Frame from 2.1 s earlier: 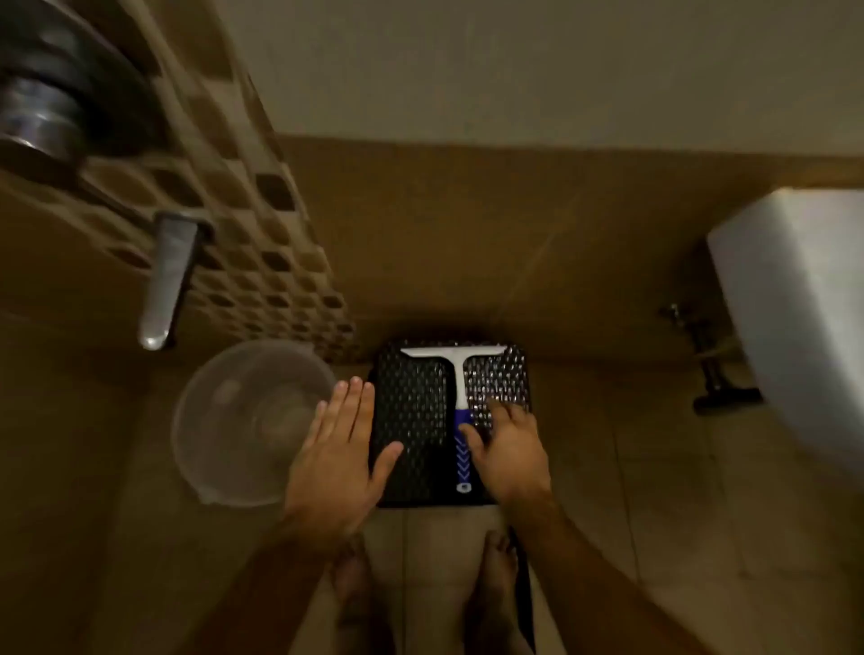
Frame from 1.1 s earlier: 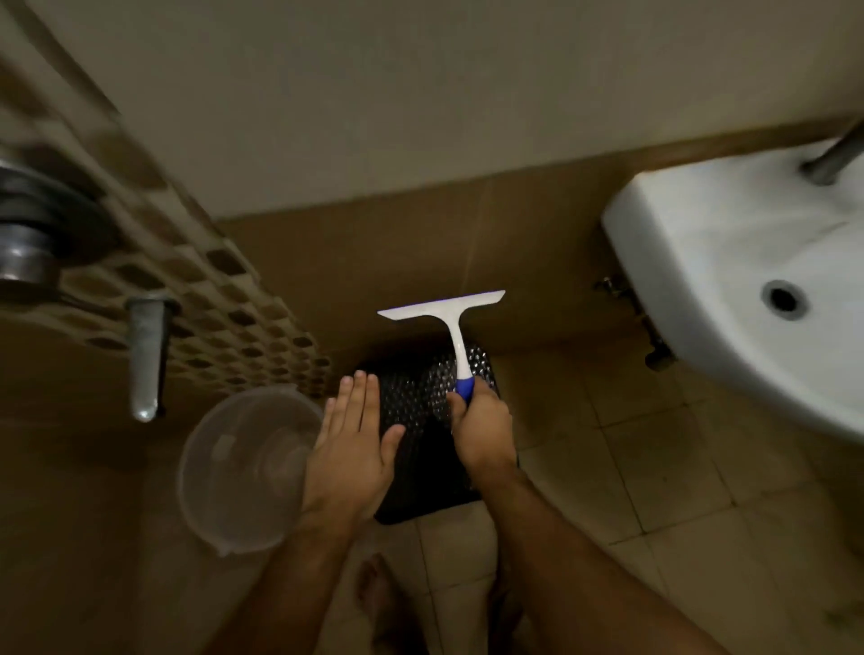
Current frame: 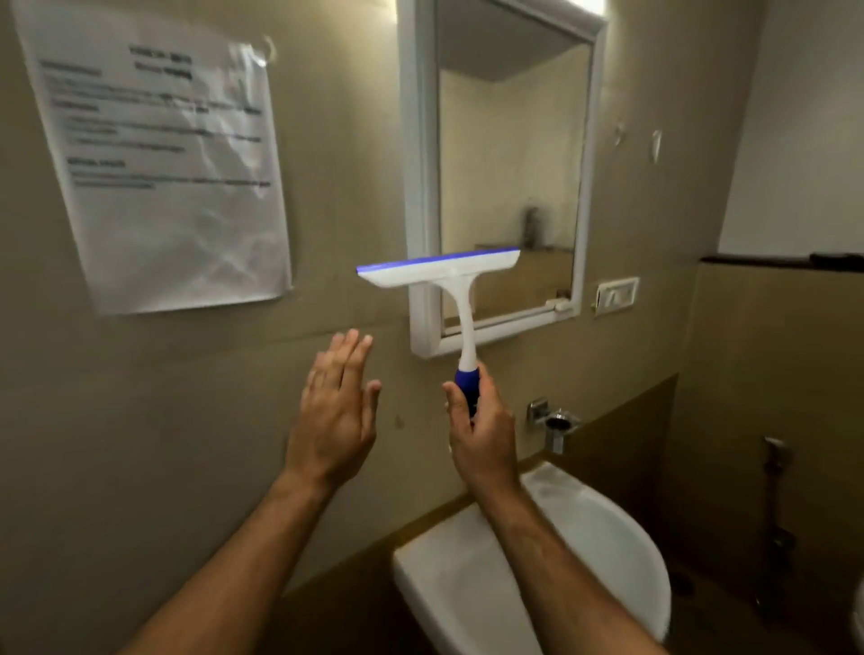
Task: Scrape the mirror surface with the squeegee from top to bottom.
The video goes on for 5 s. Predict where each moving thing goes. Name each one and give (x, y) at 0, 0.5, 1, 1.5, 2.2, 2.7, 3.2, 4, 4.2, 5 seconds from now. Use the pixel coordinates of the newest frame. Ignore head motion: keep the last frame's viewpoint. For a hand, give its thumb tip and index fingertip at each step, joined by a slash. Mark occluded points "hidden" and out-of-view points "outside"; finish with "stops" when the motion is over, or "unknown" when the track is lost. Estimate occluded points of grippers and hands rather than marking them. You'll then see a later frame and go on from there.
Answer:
white squeegee with blue handle: (466, 321) (546, 157) (520, 76) (521, 139) (523, 104) (523, 114) (522, 89) (522, 142) (519, 105) (516, 165)
left hand: (375, 379)/(369, 338) (438, 116)/(419, 73) (443, 79)/(415, 26) (434, 79)/(413, 31) (436, 83)/(411, 33) (437, 84)/(411, 34) (442, 85)/(413, 35) (433, 85)/(411, 41) (430, 93)/(410, 49) (427, 132)/(407, 91)
right hand: (448, 386)/(465, 362) (528, 208)/(530, 207) (508, 112)/(508, 114) (512, 178)/(515, 169) (513, 150)/(529, 129) (513, 156)/(532, 128) (511, 130)/(530, 100) (512, 181)/(530, 157) (511, 145)/(530, 122) (507, 201)/(525, 180)

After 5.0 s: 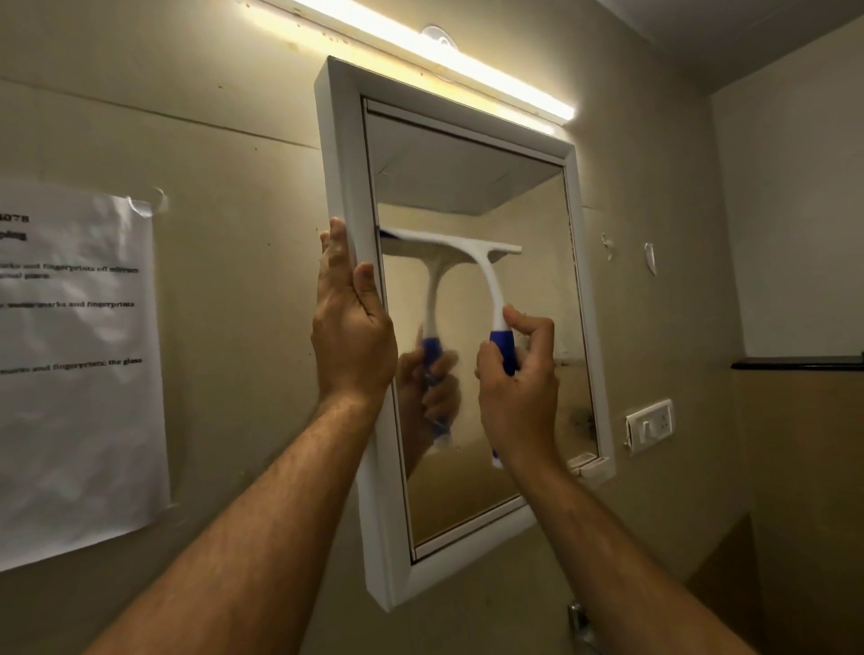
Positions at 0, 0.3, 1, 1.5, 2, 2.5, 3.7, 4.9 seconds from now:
white squeegee with blue handle: (494, 292) (500, 292) (512, 264) (510, 314) (510, 322) (505, 291) (509, 301) (512, 371)
left hand: (364, 263)/(333, 217) (360, 266)/(330, 222) (363, 272)/(333, 226) (362, 277)/(332, 232) (363, 282)/(332, 236) (362, 283)/(334, 237) (354, 289)/(331, 247) (353, 294)/(330, 255)
right hand: (489, 340)/(510, 311) (493, 341)/(512, 311) (511, 301)/(522, 279) (523, 368)/(517, 333) (527, 380)/(520, 338) (528, 347)/(518, 306) (517, 349)/(524, 307) (526, 428)/(527, 379)

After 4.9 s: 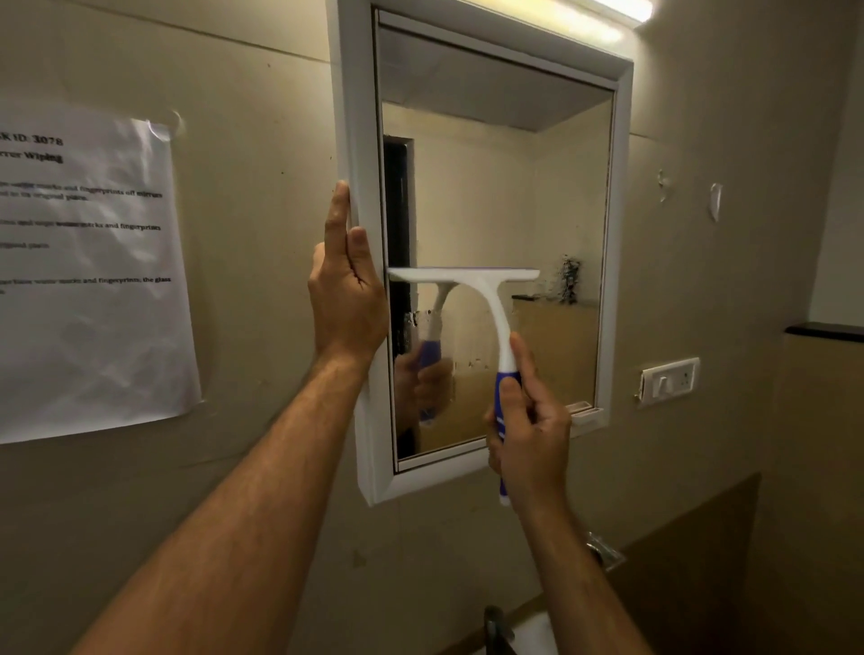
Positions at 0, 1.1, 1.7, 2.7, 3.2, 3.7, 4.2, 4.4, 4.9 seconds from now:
white squeegee with blue handle: (501, 324) (502, 324) (502, 325) (515, 307) (514, 264) (506, 177) (518, 145) (520, 223) (554, 181)
left hand: (355, 233)/(335, 191) (352, 229)/(332, 186) (351, 230)/(331, 188) (354, 108)/(311, 78) (356, 103)/(333, 70) stops
right hand: (505, 379)/(513, 334) (506, 380)/(515, 338) (502, 381)/(514, 340) (515, 360)/(526, 317) (519, 310)/(528, 265) (511, 224)/(520, 178) (525, 189)/(535, 142) (523, 269)/(532, 225) (562, 221)/(568, 180)

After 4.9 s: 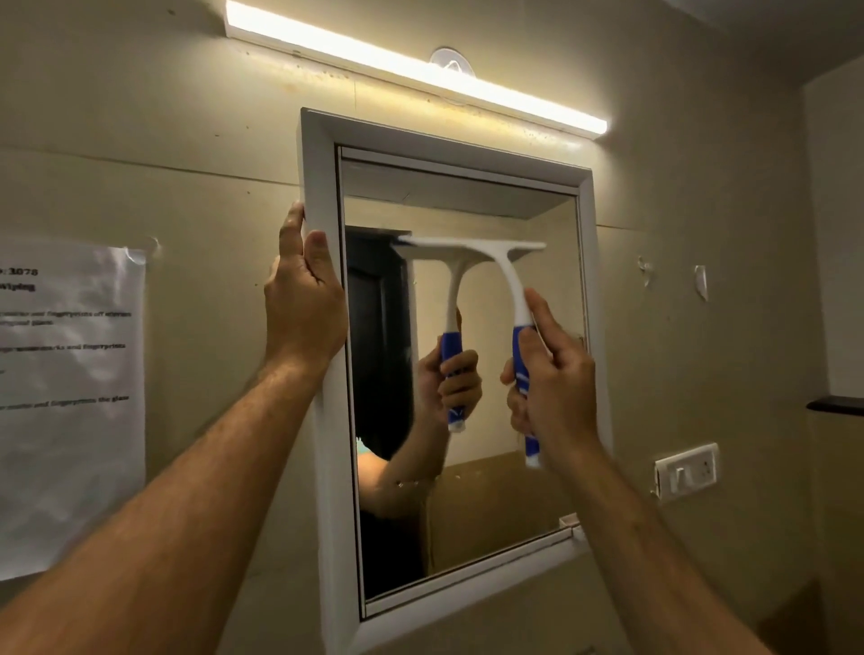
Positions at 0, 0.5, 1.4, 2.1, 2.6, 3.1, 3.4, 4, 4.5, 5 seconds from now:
white squeegee with blue handle: (516, 288) (526, 248) (534, 343) (526, 360) (480, 429) (476, 470) (477, 468) (493, 537) (486, 589) (491, 630)
left hand: (318, 231)/(296, 199) (319, 229)/(296, 196) (317, 231)/(298, 200) (317, 230)/(297, 200) (309, 274)/(313, 283) (311, 318)/(325, 333) (302, 355)/(330, 379) (305, 409)/(336, 422) (320, 403)/(340, 431) (319, 413)/(326, 470)
right hand: (528, 326)/(530, 286) (537, 286)/(540, 246) (544, 393)/(547, 348) (539, 410)/(541, 364) (499, 492)/(494, 439) (490, 546)/(489, 490) (486, 542)/(486, 487) (507, 619)/(504, 549) outside/(498, 602) outside/(502, 638)

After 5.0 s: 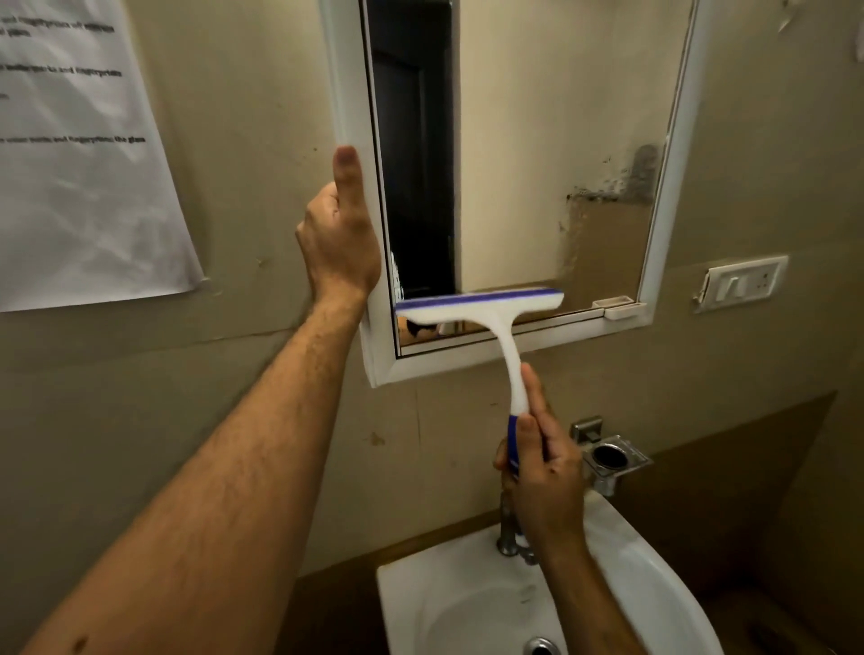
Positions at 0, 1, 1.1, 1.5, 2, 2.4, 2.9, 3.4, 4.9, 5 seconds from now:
white squeegee with blue handle: (513, 362) (513, 279) (510, 297) (529, 297) (515, 350) (527, 341) (532, 298) (511, 307) (514, 377) (523, 357)
right hand: (520, 417)/(523, 367) (520, 326)/(525, 280) (516, 346)/(522, 299) (535, 355)/(537, 306) (523, 403)/(527, 355) (531, 396)/(536, 348) (540, 355)/(546, 306) (515, 368)/(523, 320) (518, 431)/(524, 383) (527, 406)/(533, 361)

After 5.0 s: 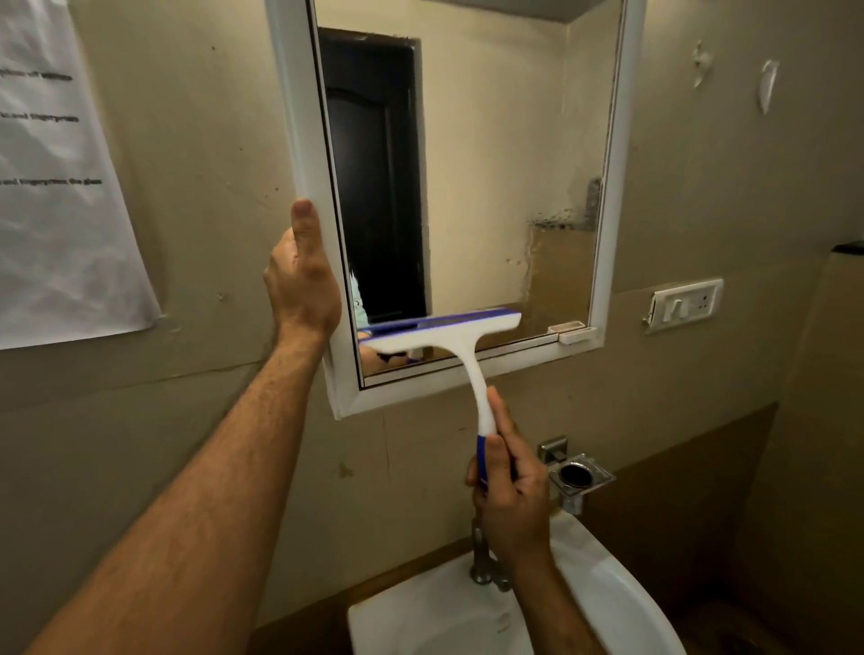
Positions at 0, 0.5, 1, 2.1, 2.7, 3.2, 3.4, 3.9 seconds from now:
white squeegee with blue handle: (479, 385) (505, 385) (512, 382) (534, 308) (547, 212) (554, 31) (558, 39) outside
left hand: (301, 203)/(330, 256) (294, 205)/(333, 250) (294, 202)/(331, 253) (295, 200)/(328, 255) outside outside/(273, 21) outside/(280, 33) outside/(291, 47)
right hand: (484, 432)/(489, 388) (511, 433)/(513, 391) (520, 427)/(521, 391) (545, 350)/(542, 312) (560, 253)/(562, 211) (566, 78)/(576, 18) (571, 90)/(574, 32) (587, 20)/outside

